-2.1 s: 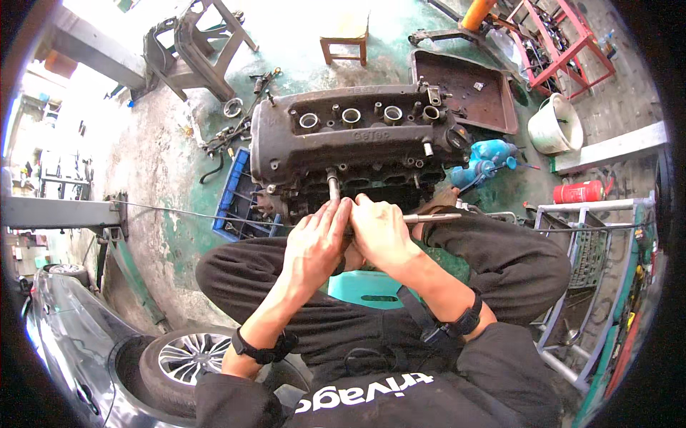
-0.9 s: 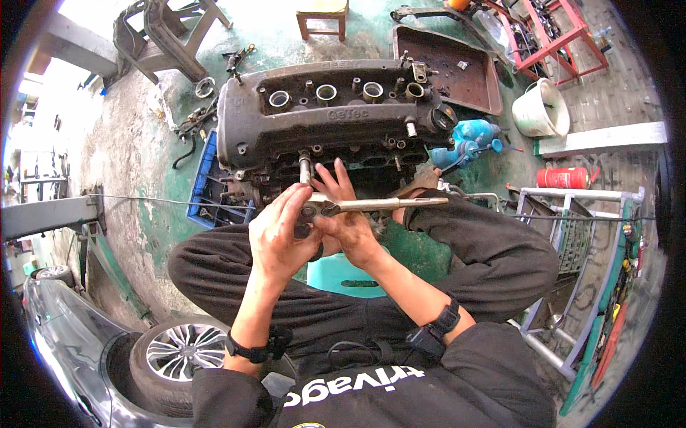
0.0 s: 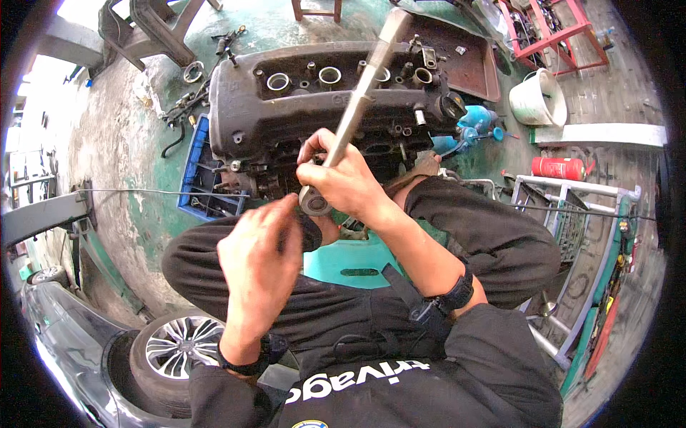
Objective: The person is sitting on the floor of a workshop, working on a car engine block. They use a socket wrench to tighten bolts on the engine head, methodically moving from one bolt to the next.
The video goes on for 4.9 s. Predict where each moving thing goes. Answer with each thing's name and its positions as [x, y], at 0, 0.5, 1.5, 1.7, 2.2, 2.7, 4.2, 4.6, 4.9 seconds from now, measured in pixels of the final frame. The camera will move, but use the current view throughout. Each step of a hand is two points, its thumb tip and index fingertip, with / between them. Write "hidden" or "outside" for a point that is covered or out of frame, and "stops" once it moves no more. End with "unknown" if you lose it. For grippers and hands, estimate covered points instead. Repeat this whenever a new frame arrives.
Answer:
long steel ratchet wrench with socket extension: [348, 126] [250, 192] [370, 227] [365, 225] [364, 175] [301, 125] [253, 223] [273, 216] [281, 210]
left hand: [291, 219]/[288, 190] [226, 196]/[234, 173] [290, 235]/[281, 198] [291, 229]/[295, 193] [299, 202]/[287, 168] [269, 191]/[248, 191] [270, 231]/[278, 226] [291, 246]/[279, 232] [285, 246]/[287, 231]
right hand: [300, 171]/[310, 167] [285, 191]/[286, 160] [304, 208]/[307, 190] [300, 209]/[304, 192] [320, 234]/[328, 219] [276, 188]/[309, 157] [294, 223]/[309, 195] [270, 223]/[297, 210] [278, 213]/[302, 210]

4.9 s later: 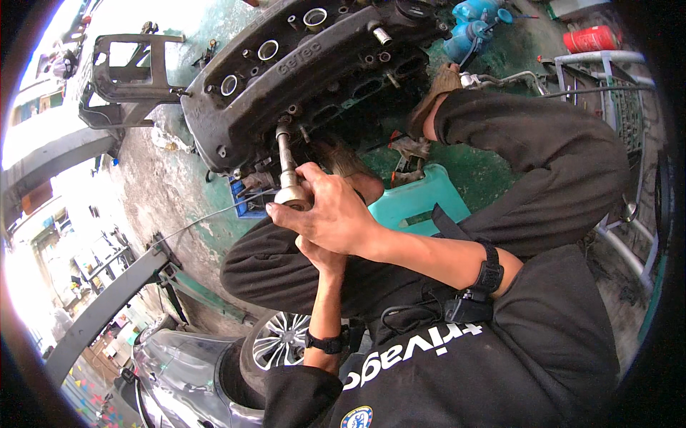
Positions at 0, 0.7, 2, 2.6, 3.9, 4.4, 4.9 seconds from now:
long steel ratchet wrench with socket extension: [292, 197] [298, 194] [273, 185] [363, 175] [277, 88] [267, 87] [252, 91]
left hand: [317, 225]/[318, 209] [332, 220]/[327, 215] [321, 216]/[304, 197] [310, 199]/[267, 175] [288, 130]/[269, 117] [278, 129]/[259, 120] [269, 137]/[251, 129]
right hand: [272, 208]/[302, 191] [277, 211]/[310, 195] [246, 199]/[277, 183] [268, 205]/[284, 175] [371, 182]/[371, 181] [392, 168]/[393, 170] [387, 171]/[397, 162]

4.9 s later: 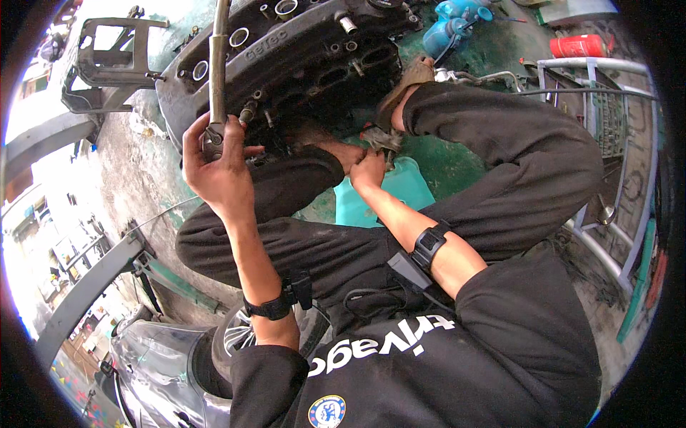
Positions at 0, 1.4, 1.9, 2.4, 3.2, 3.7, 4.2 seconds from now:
long steel ratchet wrench with socket extension: [218, 75] [195, 184] [225, 173] [233, 169] [243, 155] [278, 185] [281, 97]
left hand: [231, 119]/[216, 111] [196, 172]/[221, 147] [200, 184]/[235, 183] [224, 193]/[237, 189] [245, 183]/[220, 156] [233, 161]/[213, 144] [224, 166]/[214, 153]
right hand: [355, 161]/[366, 152] [223, 181]/[248, 172] [228, 183]/[238, 176] [230, 172]/[247, 167] [232, 185]/[234, 150] [271, 241]/[273, 206] [251, 124]/[274, 104]

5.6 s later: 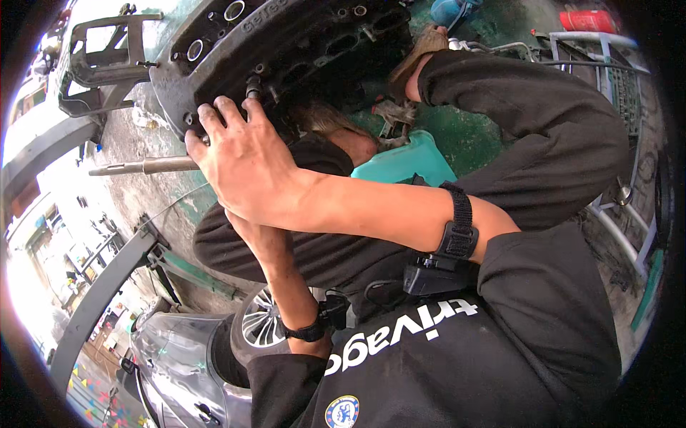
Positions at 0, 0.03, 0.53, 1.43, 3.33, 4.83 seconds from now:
long steel ratchet wrench with socket extension: [182, 164] [182, 165] [180, 158] [234, 165] [268, 195] [216, 48]
left hand: [256, 177]/[237, 163] [256, 177]/[236, 164] [226, 162]/[237, 148] [234, 158]/[266, 180] [216, 121]/[211, 111] [323, 101]/[309, 78]
right hand: [216, 168]/[196, 121] [217, 168]/[197, 122] [232, 149]/[249, 119] [237, 170]/[239, 125] [277, 228]/[275, 210] [144, 55]/[149, 6]

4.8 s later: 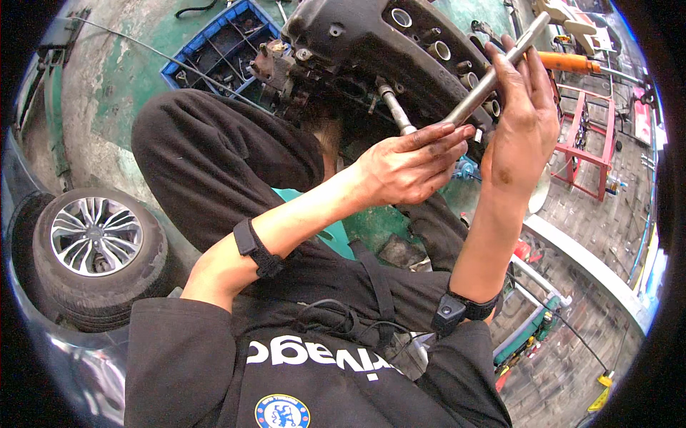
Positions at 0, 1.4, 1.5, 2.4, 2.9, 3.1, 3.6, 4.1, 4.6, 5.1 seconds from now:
long steel ratchet wrench with socket extension: [477, 96] [336, 128] [338, 135] [330, 148] [355, 175] [366, 182] [417, 170] [347, 60] [318, 76] [335, 91]
left hand: [435, 172]/[451, 159] [435, 136]/[436, 125] [429, 134]/[439, 120] [430, 66]/[402, 36] [417, 117]/[404, 111] [398, 138]/[397, 134] [368, 151]/[387, 120] [392, 102]/[377, 112] [329, 66]/[267, 93] [301, 61]/[260, 73]
right hand: [503, 55]/[517, 41] [440, 133]/[426, 120] [398, 144]/[389, 127] [282, 189]/[272, 187] [328, 209]/[334, 217] [354, 213]/[356, 212] [446, 194]/[464, 180] [367, 129]/[339, 131] [374, 136]/[348, 111] [386, 136]/[373, 91]

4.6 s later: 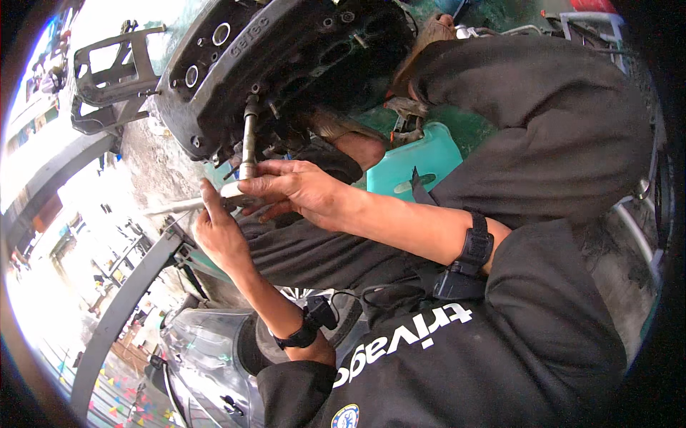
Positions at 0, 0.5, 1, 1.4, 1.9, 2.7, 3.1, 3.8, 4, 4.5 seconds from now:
long steel ratchet wrench with socket extension: [204, 200] [217, 189] [223, 181] [305, 177] [278, 129] [217, 113] [170, 152] [217, 190] stops
left hand: [205, 181]/[229, 202] [199, 198]/[206, 214] [249, 200]/[225, 183] [227, 190]/[223, 158] [209, 181]/[223, 153] [212, 188]/[214, 172] [232, 195]/[226, 179] [210, 210]/[223, 188] [213, 207]/[229, 192] [212, 204]/[240, 225]
right hand: [245, 185]/[237, 179] [230, 195]/[215, 170] [224, 189]/[234, 177] [216, 232]/[217, 206] [242, 188]/[252, 168] [234, 190]/[241, 152] [229, 197]/[217, 153] [227, 213]/[223, 186] [230, 208]/[227, 200] [225, 200]/[215, 192]

